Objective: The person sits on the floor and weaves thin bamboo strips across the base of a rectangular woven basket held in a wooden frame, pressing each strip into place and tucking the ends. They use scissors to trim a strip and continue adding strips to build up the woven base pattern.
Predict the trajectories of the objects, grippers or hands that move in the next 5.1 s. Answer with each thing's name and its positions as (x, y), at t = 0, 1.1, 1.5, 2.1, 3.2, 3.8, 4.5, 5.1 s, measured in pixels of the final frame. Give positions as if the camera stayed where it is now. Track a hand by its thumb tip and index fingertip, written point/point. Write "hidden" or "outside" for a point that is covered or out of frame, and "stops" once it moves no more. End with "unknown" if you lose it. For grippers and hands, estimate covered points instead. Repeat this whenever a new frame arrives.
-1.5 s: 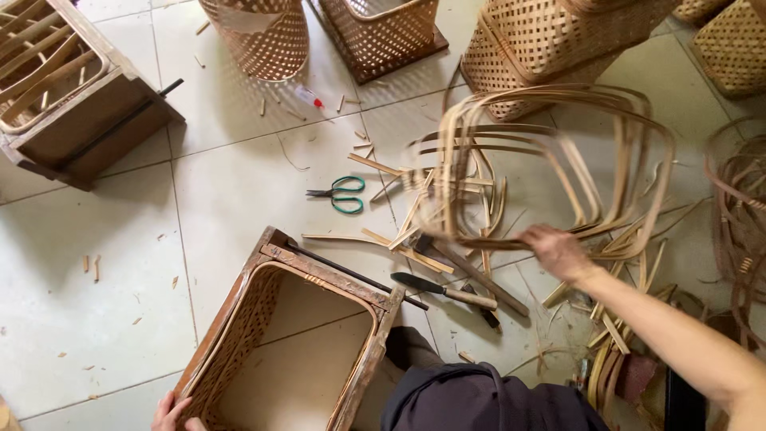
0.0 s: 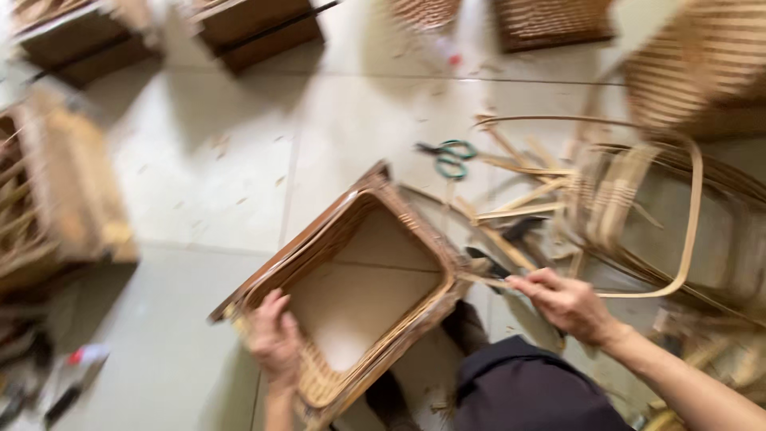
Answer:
woven basket in wooden frame: (347, 293) (361, 273) (363, 272) (367, 280) (365, 287) (361, 289) (357, 287) (362, 277)
single bamboo rim hoop: (592, 206) (375, 259) (375, 256) (367, 264) (354, 272) (356, 278) (360, 278) (361, 272)
left hand: (285, 313)/(284, 297) (338, 374)/(332, 361) (344, 381)/(341, 372) (377, 395)/(347, 383) (382, 405)/(355, 396) (379, 406)/(350, 399) (373, 398)/(347, 394) (377, 384)/(349, 380)
right hand: (534, 296)/(514, 279) (416, 338)/(378, 342) (416, 340)/(381, 344) (390, 351)/(381, 350) (404, 187)/(401, 184) (477, 288)/(437, 254) (481, 281)/(461, 273) (448, 326)/(420, 308)

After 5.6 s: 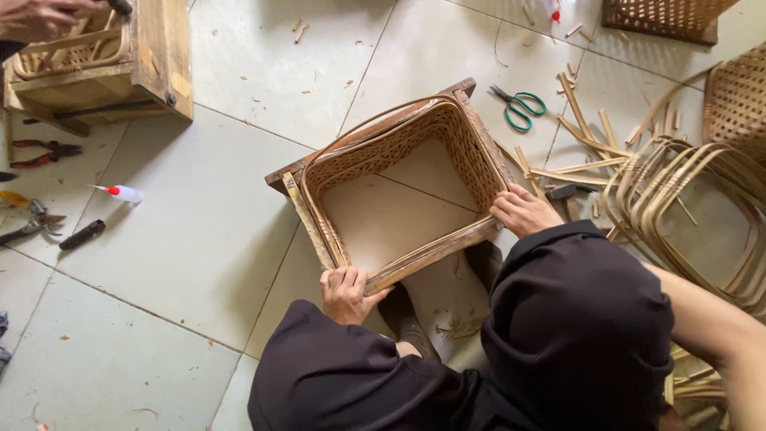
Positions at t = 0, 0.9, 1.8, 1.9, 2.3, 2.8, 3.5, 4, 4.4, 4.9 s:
left hand: (387, 288)/(364, 277) (386, 298)/(366, 282) (313, 217)/(296, 220) (314, 217)/(294, 221) (316, 216)/(295, 222) (368, 184)/(371, 151) (376, 170)/(386, 154) (387, 168)/(390, 153) (387, 163)/(390, 156) (390, 166)/(390, 165)
right hand: (504, 224)/(490, 207) (487, 187)/(469, 173) (394, 166)/(390, 161) (396, 172)/(394, 167) (393, 167)/(388, 164) (394, 161)/(392, 155) (321, 248)/(331, 245) (325, 245)/(338, 245) (322, 237)/(334, 237) (308, 192)/(323, 201)

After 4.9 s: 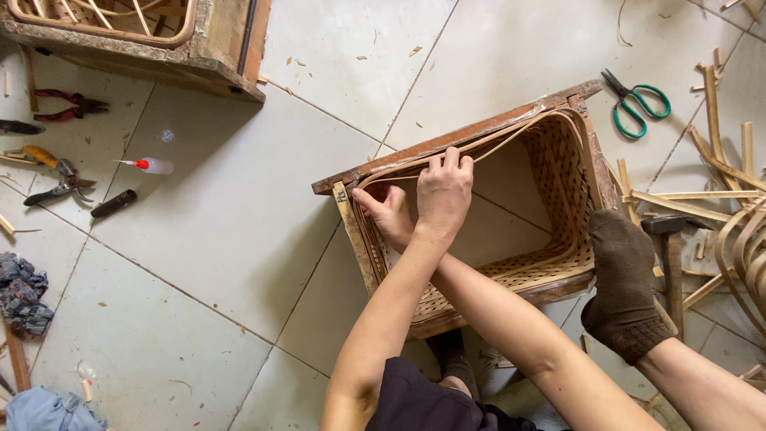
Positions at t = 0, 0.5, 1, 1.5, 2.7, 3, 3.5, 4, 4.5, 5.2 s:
woven basket in wooden frame: (469, 218) (456, 220) (459, 221) (447, 221) (457, 209) (457, 221) (465, 230) (469, 228) (462, 232) (446, 239)
single bamboo rim hoop: (473, 213) (460, 218) (462, 217) (452, 222) (464, 211) (461, 219) (467, 230) (469, 228) (464, 232) (446, 239)
left hand: (457, 171)/(457, 170) (457, 164)/(457, 157) (453, 160)/(454, 157) (468, 183)/(464, 179) (468, 175)/(466, 172) (464, 179)/(464, 146) (491, 180)/(451, 133) (487, 179)/(450, 142) (483, 169)/(449, 150) (493, 301)/(498, 286)
right hand: (355, 191)/(371, 199) (527, 187)/(539, 170) (596, 187)/(601, 171) (583, 179)/(585, 175) (665, 250)/(626, 227) (609, 270)/(589, 252) (464, 330)/(469, 313) (456, 319)/(464, 303) (450, 318)/(455, 303) (582, 292)/(590, 279)

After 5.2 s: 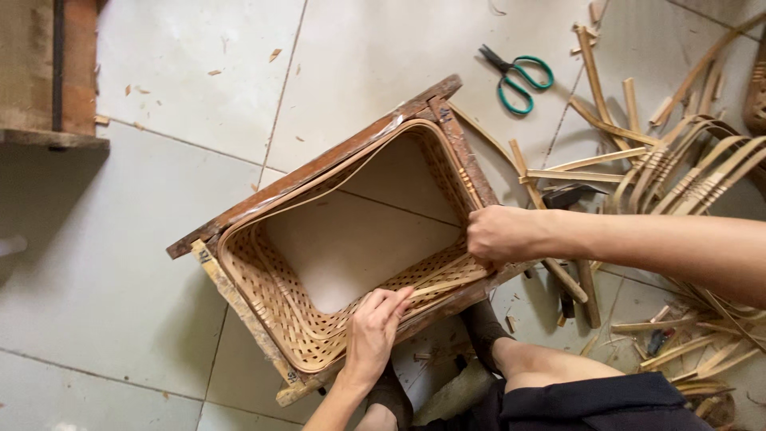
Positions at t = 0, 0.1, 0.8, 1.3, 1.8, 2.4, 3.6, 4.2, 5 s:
woven basket in wooden frame: (353, 245) (351, 248) (352, 247) (357, 245) (356, 247) (359, 241) (375, 224) (376, 223) (332, 211)
single bamboo rim hoop: (353, 245) (351, 247) (354, 247) (358, 245) (356, 245) (360, 241) (379, 223) (379, 222) (337, 209)
left hand: (406, 304)/(409, 287) (405, 304)/(407, 288) (404, 305)/(408, 290) (408, 303)/(410, 288) (406, 306)/(405, 290) (414, 302)/(419, 287) (414, 300)/(415, 276) (416, 303)/(420, 285) (386, 309)/(380, 266)
right hand: (495, 268)/(501, 254) (496, 274)/(502, 252) (489, 248)/(497, 230) (495, 259)/(505, 233) (491, 243)/(502, 237) (502, 269)/(504, 241) (262, 297)/(285, 281) (266, 292)/(286, 279) (450, 194)/(447, 185)

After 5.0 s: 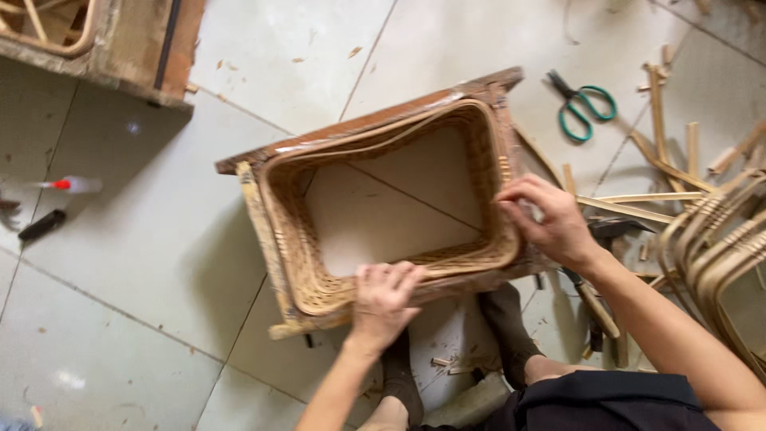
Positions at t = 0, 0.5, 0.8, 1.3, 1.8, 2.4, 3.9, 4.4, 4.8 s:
woven basket in wooden frame: (385, 206) (332, 197) (337, 196) (388, 248) (391, 260) stops
single bamboo rim hoop: (389, 206) (394, 268) stops
flat bamboo strip: (541, 162) (541, 182) (529, 179) (575, 186) hidden hidden (384, 226) (423, 220) (423, 218)
left hand: (416, 312)/(419, 269) (379, 325)/(395, 269) (433, 289)/(414, 256) (464, 341)/(442, 332) (482, 260)/(476, 241) (497, 255)/(495, 243) (462, 243)/(464, 238) (475, 226)/(475, 230) (458, 221)/(454, 221)
right hand: (504, 208)/(502, 199) (568, 250)/(573, 241) (550, 253)/(561, 249) (628, 233)/(628, 228) (643, 104)/(635, 75) (332, 194)/(356, 176) (346, 190)/(346, 182) (362, 192)/(359, 177) (495, 195)/(486, 161)

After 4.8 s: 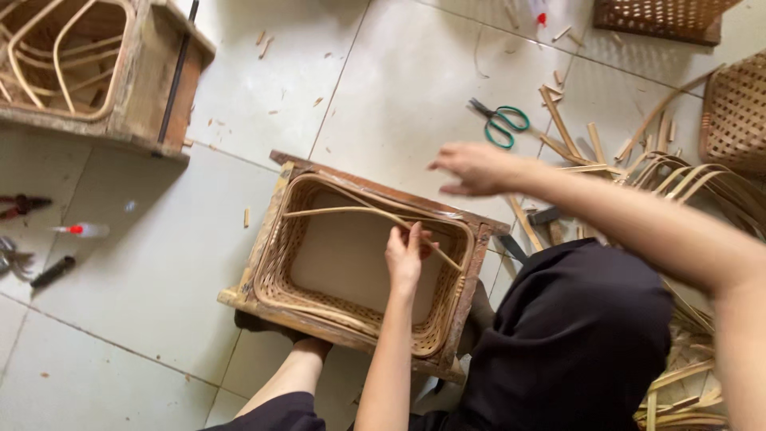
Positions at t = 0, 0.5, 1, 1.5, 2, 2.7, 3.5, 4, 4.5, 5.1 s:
woven basket in wooden frame: (365, 263) (349, 282) (335, 282) (365, 266) (351, 258) (351, 258) (351, 258) (362, 244) (359, 189) (365, 203)
single bamboo rim hoop: (365, 263) (365, 263) (365, 263) (365, 263) (365, 263) (365, 263) (365, 263) (365, 263) (365, 263) (367, 202)
flat bamboo strip: (377, 213) (370, 223) (370, 243) (368, 218) stops
flat bamboo strip: (563, 126) (563, 126) (567, 148) (559, 108) (332, 269) (343, 260) (354, 253) (355, 199) stops
left hand: (416, 224)/(415, 227) (340, 220)/(341, 219) (337, 245)/(345, 236) (435, 336)/(432, 328) (433, 273)/(424, 255) (421, 267)/(423, 263) (416, 241)/(418, 241) (309, 384)/(304, 347) (237, 321)/(240, 305) (294, 295)/(294, 289)
right hand: (438, 193)/(428, 169) (391, 232)/(388, 206) (531, 125)/(547, 102) (520, 76)/(528, 63) (271, 247)/(287, 237) (305, 224)/(298, 214) (331, 248)/(314, 225) (429, 336)/(415, 311) (452, 211)/(443, 211) (367, 268)/(361, 264)

